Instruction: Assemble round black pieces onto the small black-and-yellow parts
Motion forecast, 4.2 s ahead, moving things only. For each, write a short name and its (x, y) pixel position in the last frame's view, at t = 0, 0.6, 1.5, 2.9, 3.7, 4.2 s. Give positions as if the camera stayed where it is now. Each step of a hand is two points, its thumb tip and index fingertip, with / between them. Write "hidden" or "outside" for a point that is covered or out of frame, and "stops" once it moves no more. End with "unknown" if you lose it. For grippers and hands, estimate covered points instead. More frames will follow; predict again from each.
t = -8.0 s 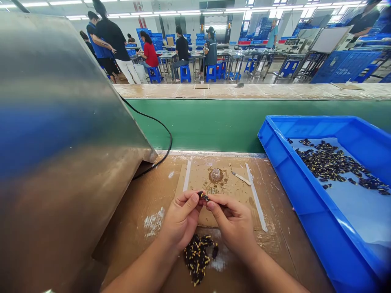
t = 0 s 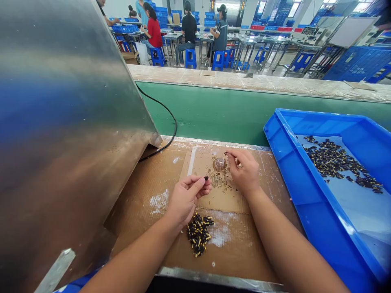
small black-and-yellow part: (226, 153) (240, 151) (221, 186) (219, 185) (214, 188) (214, 188)
left hand: (206, 178)/(206, 179) (203, 178)/(203, 181) (207, 181)/(205, 180) (209, 182)/(208, 180) (210, 185)/(209, 184) (211, 186)/(209, 185)
right hand: (231, 156)/(225, 152) (243, 158)/(239, 153) (223, 188)/(221, 182) (222, 188)/(219, 184) (217, 194)/(215, 187) (216, 194)/(215, 187)

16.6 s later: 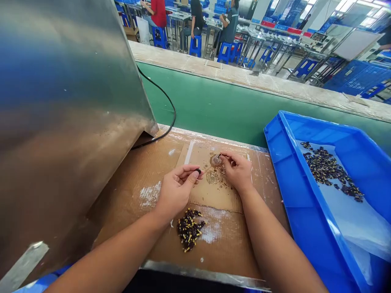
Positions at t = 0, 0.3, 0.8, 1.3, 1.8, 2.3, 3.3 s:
round black piece: (199, 171) (202, 178) (201, 177) (203, 177) (203, 176) (204, 175) (205, 179)
small black-and-yellow part: (220, 155) (219, 156) (220, 155) (228, 160) (220, 185) (217, 187) (209, 184)
left hand: (200, 173)/(198, 169) (202, 179)/(203, 175) (202, 179)/(203, 172) (205, 177)/(205, 175) (202, 187)/(213, 178) (205, 177)/(204, 174) (205, 180)/(205, 179)
right hand: (223, 157)/(220, 154) (222, 157)/(219, 153) (222, 156)/(221, 152) (229, 162)/(230, 160) (224, 182)/(224, 183) (220, 185)/(221, 186) (212, 192)/(213, 184)

